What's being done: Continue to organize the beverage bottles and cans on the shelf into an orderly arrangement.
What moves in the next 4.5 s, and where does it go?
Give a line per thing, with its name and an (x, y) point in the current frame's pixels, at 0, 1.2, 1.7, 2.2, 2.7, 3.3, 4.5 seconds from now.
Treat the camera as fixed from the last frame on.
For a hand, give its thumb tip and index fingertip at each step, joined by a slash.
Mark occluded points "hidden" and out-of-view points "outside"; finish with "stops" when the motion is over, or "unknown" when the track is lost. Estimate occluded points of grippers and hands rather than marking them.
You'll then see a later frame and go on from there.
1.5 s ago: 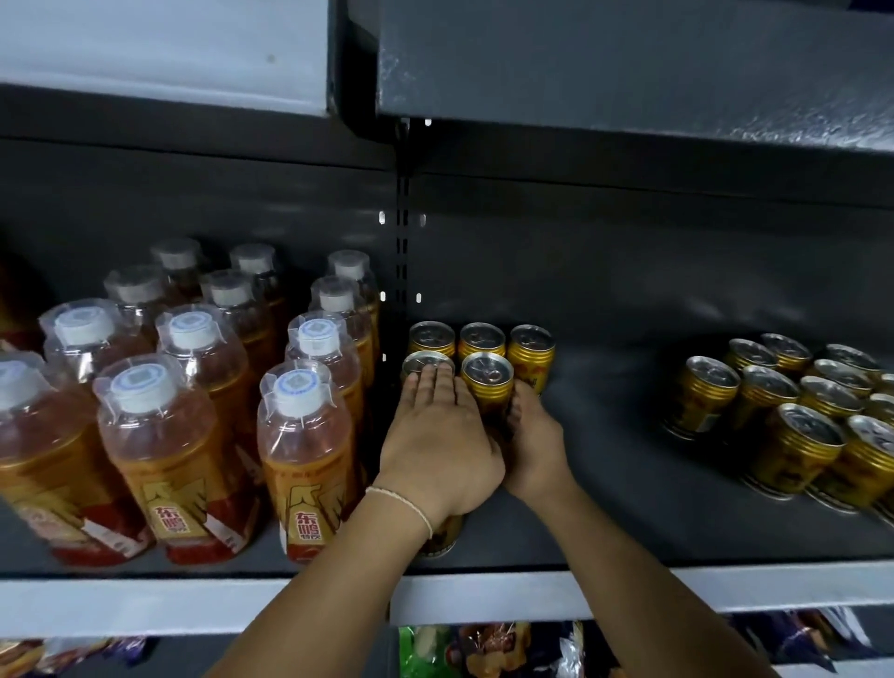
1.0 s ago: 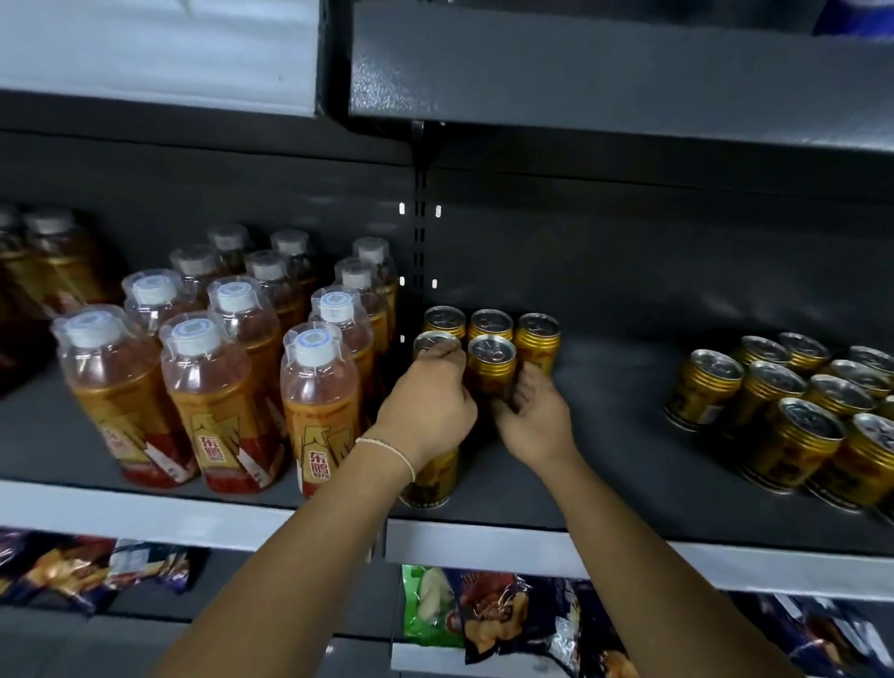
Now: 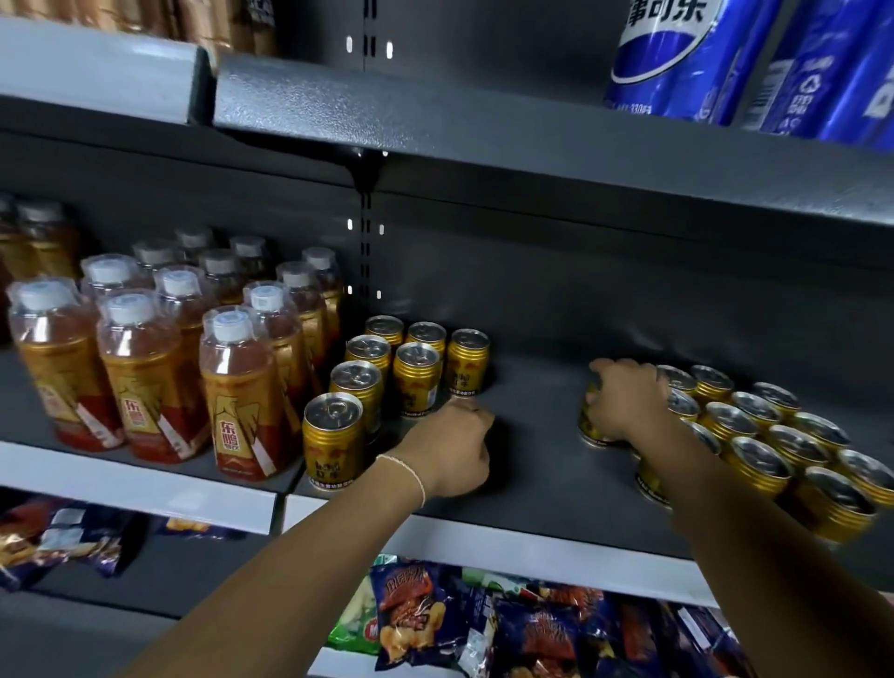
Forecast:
gold Red Bull can: (601, 415) (428, 426) (418, 415) (416, 411) (413, 407) (409, 408) (410, 396)
gold Red Bull can: (670, 468) (670, 468) (670, 468) (670, 468) (670, 468) (670, 468) (617, 470)
left hand: (483, 446)/(493, 419) (371, 396)/(378, 388) (375, 392)/(382, 354) (376, 384)/(388, 348) (376, 388)/(387, 348) (377, 391)/(393, 351) (599, 493)/(593, 466)
right hand: (590, 394)/(593, 372) (430, 433)/(452, 391) (394, 442)/(428, 390) (402, 446)/(426, 386) (387, 446)/(414, 405) (379, 448)/(417, 401) (601, 436)/(637, 407)

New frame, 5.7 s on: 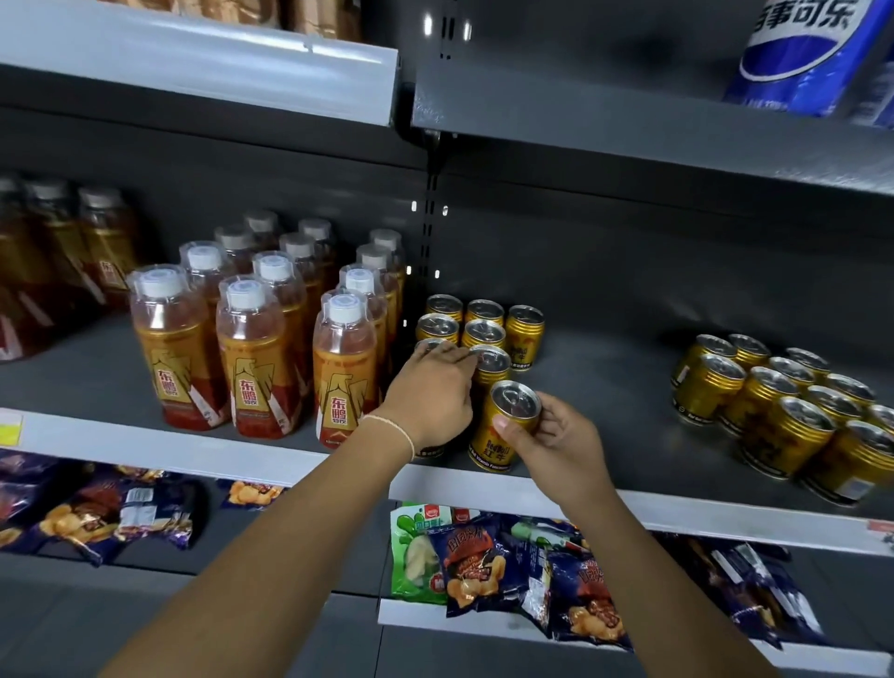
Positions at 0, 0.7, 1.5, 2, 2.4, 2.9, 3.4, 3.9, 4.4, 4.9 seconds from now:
gold Red Bull can: (504, 425) (492, 422) stops
gold Red Bull can: (708, 389) (708, 389) (708, 389) (708, 389) (708, 389) (701, 387) (681, 394) (604, 363) (549, 369) (534, 366)
left hand: (468, 381)/(477, 348) (462, 373)/(468, 347) (465, 375)/(469, 346) (464, 375)/(470, 346) (491, 378)/(491, 349) (654, 413)/(642, 392) (661, 409)/(643, 387) (621, 392)/(600, 349) (501, 344)/(501, 339) (506, 350)/(500, 320)
right hand: (495, 423)/(508, 398) (474, 453)/(506, 403) (465, 459)/(503, 401) (467, 449)/(489, 414) (507, 431)/(525, 398) (698, 375)/(717, 352) (672, 372)/(692, 354) (609, 329)/(622, 326) (540, 369)/(551, 352) (515, 396)/(535, 356)

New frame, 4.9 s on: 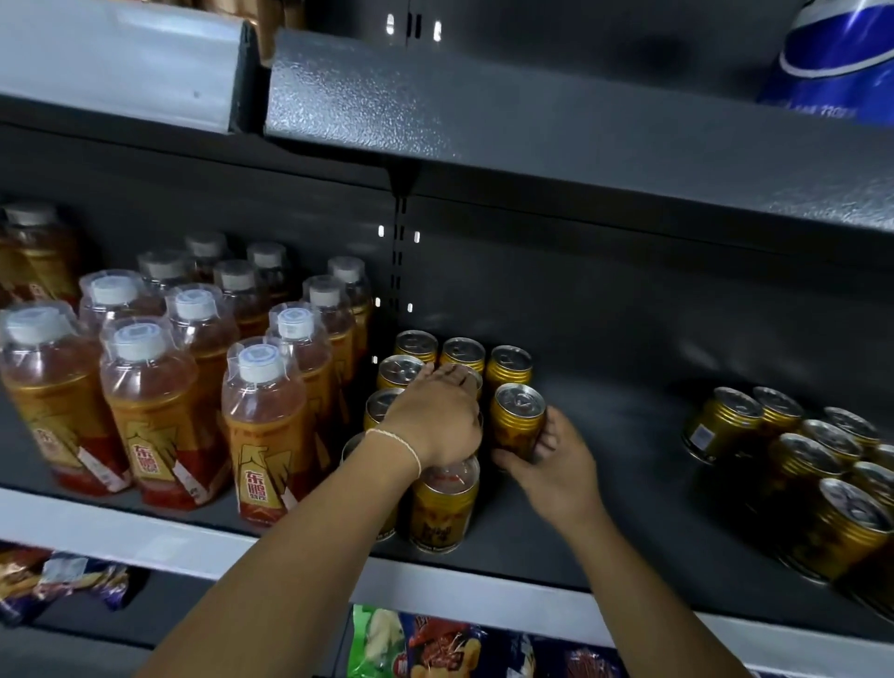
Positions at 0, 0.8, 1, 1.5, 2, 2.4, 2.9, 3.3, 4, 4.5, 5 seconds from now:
gold Red Bull can: (515, 422) (508, 409) (508, 410) (510, 402) stops
gold Red Bull can: (835, 530) (835, 530) (835, 530) (835, 530) (808, 541) (799, 529) (694, 499) (627, 439) (522, 467) (513, 460) (514, 455)
left hand: (480, 405)/(477, 366) (477, 407)/(478, 365) (476, 407)/(478, 365) (481, 415)/(485, 409) (714, 504)/(699, 472) (777, 567)/(769, 527) (726, 570)/(694, 475) (646, 497)/(617, 418) (474, 418)/(475, 381) stops
right hand: (491, 459)/(518, 410) (492, 445)/(508, 406) (494, 444)/(512, 404) (567, 433)/(575, 407) (826, 480)/(821, 467) (809, 498)/(822, 490) (703, 482)/(714, 435) (631, 438)/(636, 413) (501, 496)/(536, 435) (491, 498)/(519, 449) (491, 500)/(519, 452)

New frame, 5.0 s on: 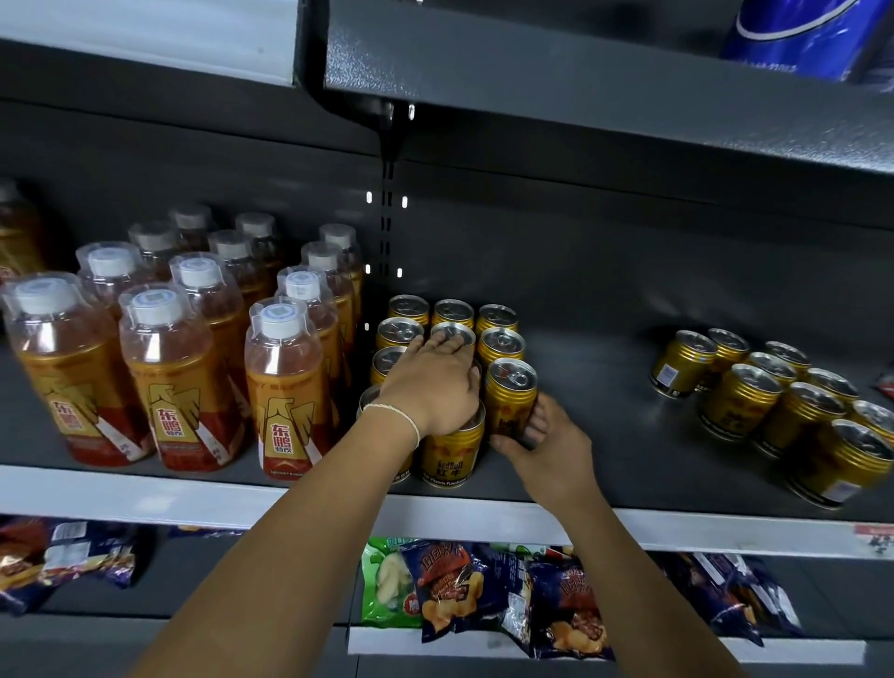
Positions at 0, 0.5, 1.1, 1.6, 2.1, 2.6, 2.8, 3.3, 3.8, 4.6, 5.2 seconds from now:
gold Red Bull can: (841, 464) (841, 464) (841, 464) (818, 459) (788, 452) (650, 394) (608, 389) (521, 436) (512, 441) stops
left hand: (476, 366)/(469, 337) (475, 366)/(469, 338) (540, 367)/(532, 359) (783, 468)/(768, 431) (786, 483)/(775, 441) (691, 458)/(656, 396) (637, 456)/(605, 389) (486, 381)/(477, 353) (497, 387)/(481, 353) (498, 389)/(481, 356) (572, 368)/(558, 350)
right hand: (491, 441)/(513, 397) (494, 441)/(513, 398) (575, 434)/(593, 395) (853, 447)/outside (808, 443)/(845, 412) (686, 384)/(677, 367) (624, 399)/(623, 361) (511, 458)/(531, 405) (491, 483)/(526, 407) (491, 477)/(523, 417) (622, 392)/(629, 376)

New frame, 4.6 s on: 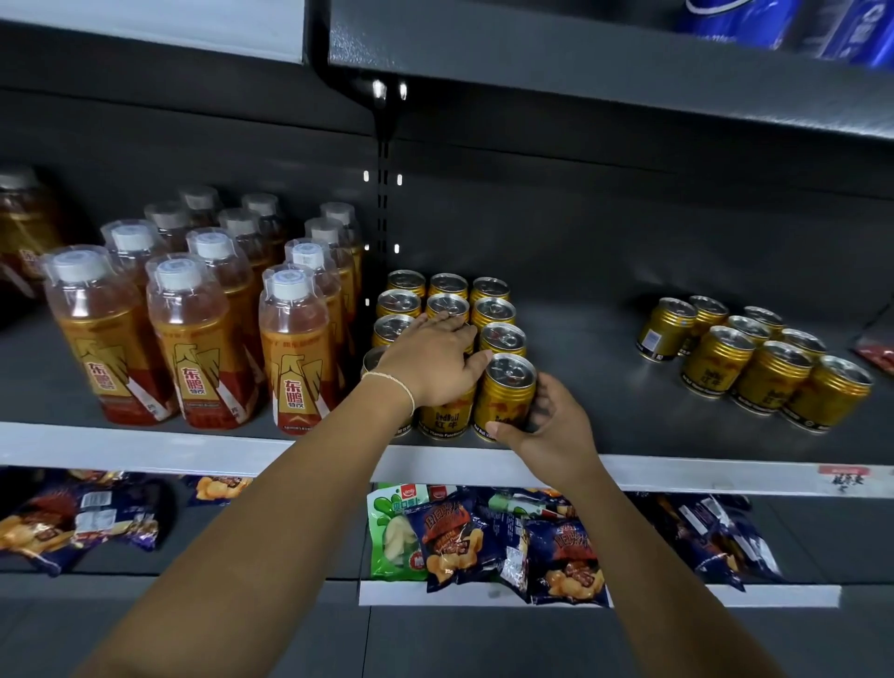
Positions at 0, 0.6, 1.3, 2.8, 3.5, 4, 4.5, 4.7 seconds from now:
gold Red Bull can: (666, 328) (666, 328) (666, 333) (585, 292) (535, 314) (532, 307) stops
left hand: (490, 348)/(474, 321) (558, 329)/(546, 314) (644, 354)/(628, 330) (576, 317)/(564, 297) (511, 307)/(500, 281) (511, 307)/(500, 283) (521, 293)/(509, 289) (578, 292)/(566, 291)
right hand: (486, 429)/(514, 374) (605, 350)/(611, 336) (655, 310)/(676, 312) (570, 295)/(575, 282) (519, 332)/(534, 303) (523, 325)/(537, 305) (579, 294)/(592, 294) (630, 301)/(637, 297)

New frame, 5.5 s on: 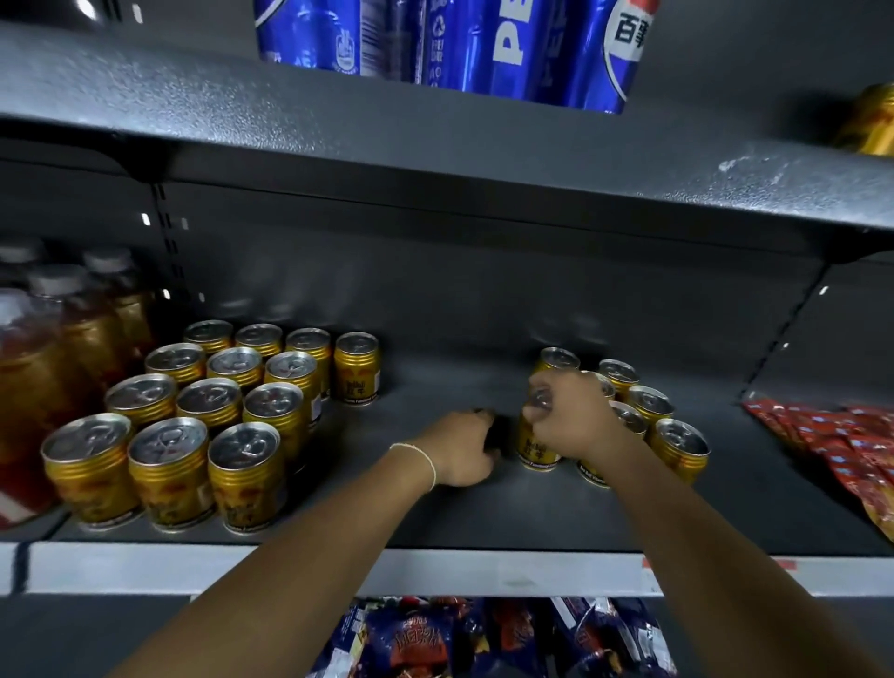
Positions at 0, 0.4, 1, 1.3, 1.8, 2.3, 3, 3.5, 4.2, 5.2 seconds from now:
gold Red Bull can: (539, 431) (473, 392) (370, 386) (356, 409) (352, 395) (350, 393) stops
gold Red Bull can: (612, 440) (612, 440) (612, 440) (612, 440) (612, 440) (612, 440) (612, 440) (603, 446) (557, 458) (381, 412)
left hand: (496, 451)/(491, 417) (477, 436)/(469, 385) (313, 371)/(318, 353) (294, 388)/(303, 358) (295, 388)/(308, 355) (293, 389)/(307, 356) (399, 396)/(409, 348) (525, 468)/(521, 426) (541, 486)/(530, 436) (326, 451)/(343, 402)
right hand: (532, 408)/(528, 385) (463, 349)/(490, 331) (351, 386)/(378, 360) (330, 417)/(362, 384) (329, 415)/(364, 387) (329, 411)/(363, 384) (518, 380)/(537, 364) (597, 421)/(603, 401) (542, 424)/(563, 397) (354, 406)/(373, 405)

